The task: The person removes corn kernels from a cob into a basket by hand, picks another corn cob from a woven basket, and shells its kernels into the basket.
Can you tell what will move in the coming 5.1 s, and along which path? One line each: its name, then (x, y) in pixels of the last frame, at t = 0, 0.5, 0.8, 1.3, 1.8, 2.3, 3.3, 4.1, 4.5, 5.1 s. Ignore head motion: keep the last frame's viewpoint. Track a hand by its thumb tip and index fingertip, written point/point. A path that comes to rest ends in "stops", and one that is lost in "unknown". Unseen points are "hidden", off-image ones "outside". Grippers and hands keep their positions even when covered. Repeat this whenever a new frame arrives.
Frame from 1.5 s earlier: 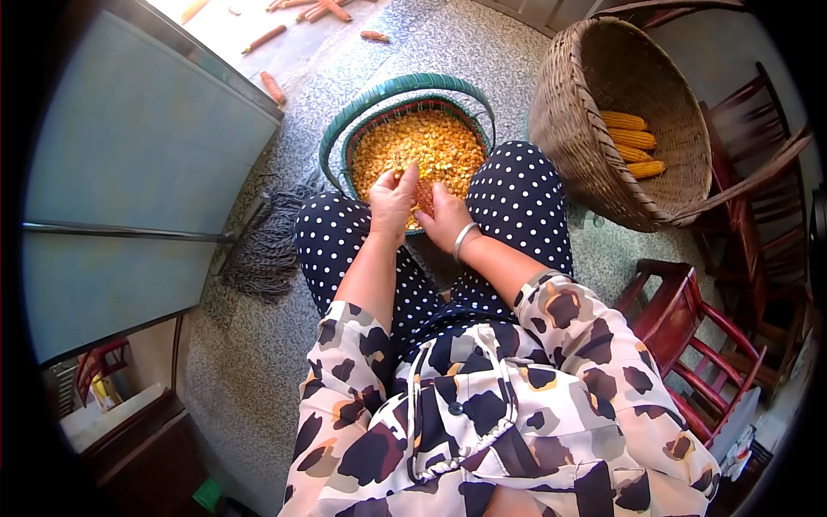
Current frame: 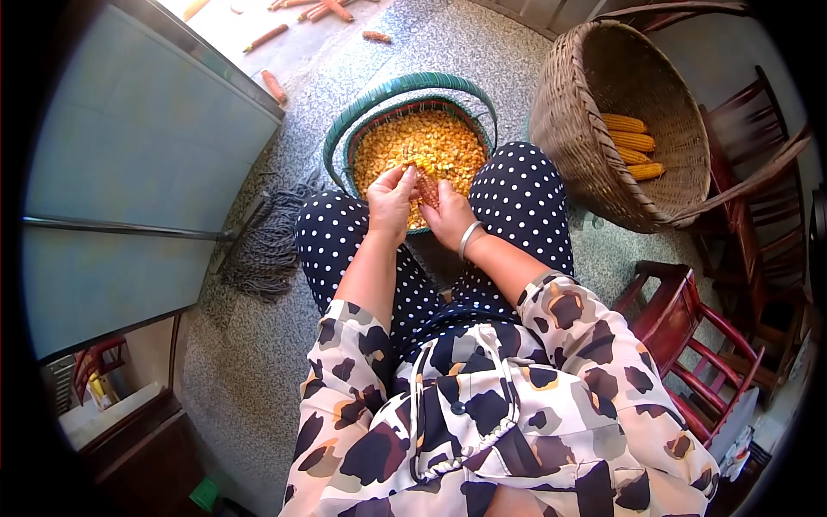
left hand: (413, 168)/(415, 170) (404, 163)/(414, 171) (401, 165)/(410, 173) (397, 162)/(410, 163) (401, 167)/(411, 165) (419, 172)/(415, 170) (410, 168)/(417, 176) (406, 166)/(413, 171) (416, 172)/(420, 176) (413, 169)/(421, 174)

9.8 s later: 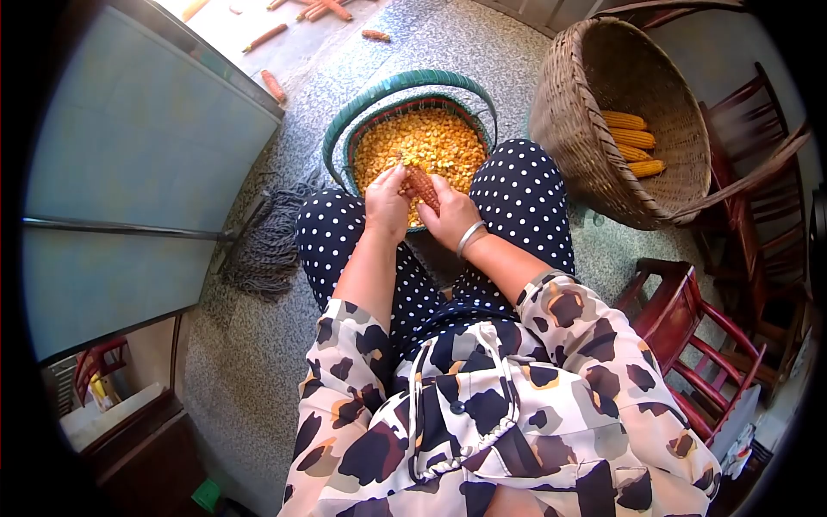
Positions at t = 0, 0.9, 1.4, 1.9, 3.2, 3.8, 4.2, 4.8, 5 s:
reddish, mostly shelled corn cob: (421, 187) (418, 191) (422, 186) (421, 184) (532, 102) hidden hidden hidden hidden
left hand: (400, 161)/(410, 166) (399, 162)/(408, 173) (412, 166)/(417, 174) (397, 162)/(411, 170) (412, 174)/(412, 173) (603, 203)/(621, 170) (755, 270)/(767, 222) (579, 143)/(587, 122) (583, 139)/(589, 118)
right hand: (424, 207)/(434, 178) (428, 213)/(432, 182) (428, 209)/(435, 178) (425, 205)/(433, 176) (534, 111)/(541, 108) (544, 96)/(535, 90) (632, 105)/(629, 104) (607, 138)/(606, 141) (604, 173)/(606, 178)

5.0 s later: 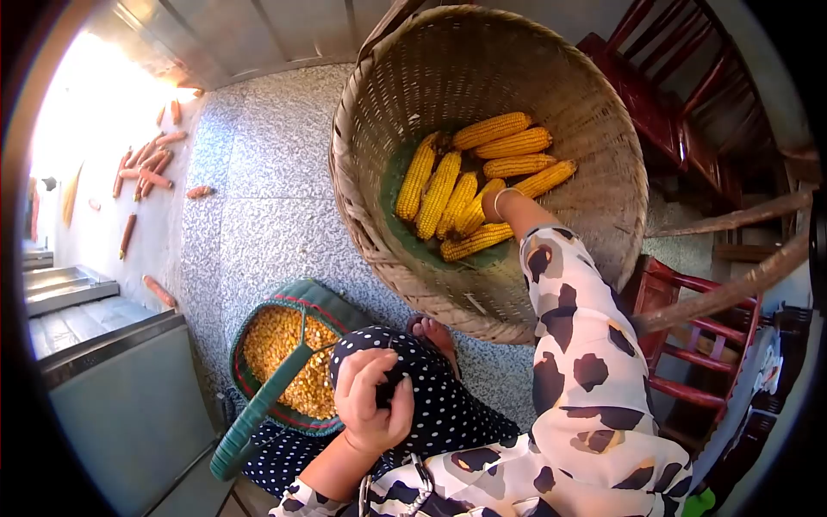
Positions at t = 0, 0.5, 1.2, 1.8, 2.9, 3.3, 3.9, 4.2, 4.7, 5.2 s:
full yellow corn cob: (477, 209) (472, 210) (454, 196) (470, 450) (307, 503) outside (309, 504) (308, 498) (281, 466) (305, 429)
left hand: (400, 380)/(392, 358) (401, 367)/(394, 345) (398, 380)/(397, 369) (339, 462)/(359, 443) (272, 462)/(299, 458) (303, 501)/(301, 479) (298, 485)/(304, 466) (297, 486)/(307, 466) (293, 470)/(258, 463) (316, 471)/(301, 457)
right hand: (498, 215)/(504, 217) (490, 212)/(482, 195) (451, 206)/(460, 179) (588, 236)/(490, 275) (271, 442)/(278, 443) (265, 465)/(277, 465) (270, 455)/(283, 457) (267, 444)/(281, 448) (283, 439)/(286, 409) (291, 389)/(286, 398)

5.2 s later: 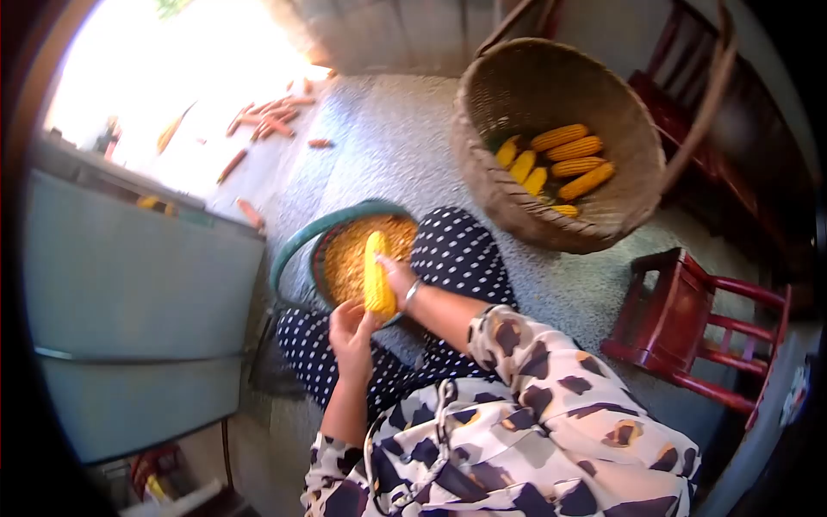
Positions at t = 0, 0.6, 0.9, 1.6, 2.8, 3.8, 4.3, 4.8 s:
full yellow corn cob: (377, 275) (371, 271) (370, 268) (378, 262) (378, 260) (379, 250) (367, 260) (368, 259)
left hand: (369, 314)/(360, 302) (367, 300)/(385, 309) (372, 302)/(385, 305) (375, 292)/(383, 297) (372, 293)/(383, 299) (344, 295)/(360, 284) (365, 295)/(376, 292) (368, 295)/(379, 292)
right hand: (375, 253)/(365, 265) (369, 248)/(363, 262) (369, 246)/(362, 258) (380, 239)/(374, 250) (385, 234)/(377, 246) (373, 229)/(377, 231) (361, 248)/(368, 242) (362, 250)/(368, 244)

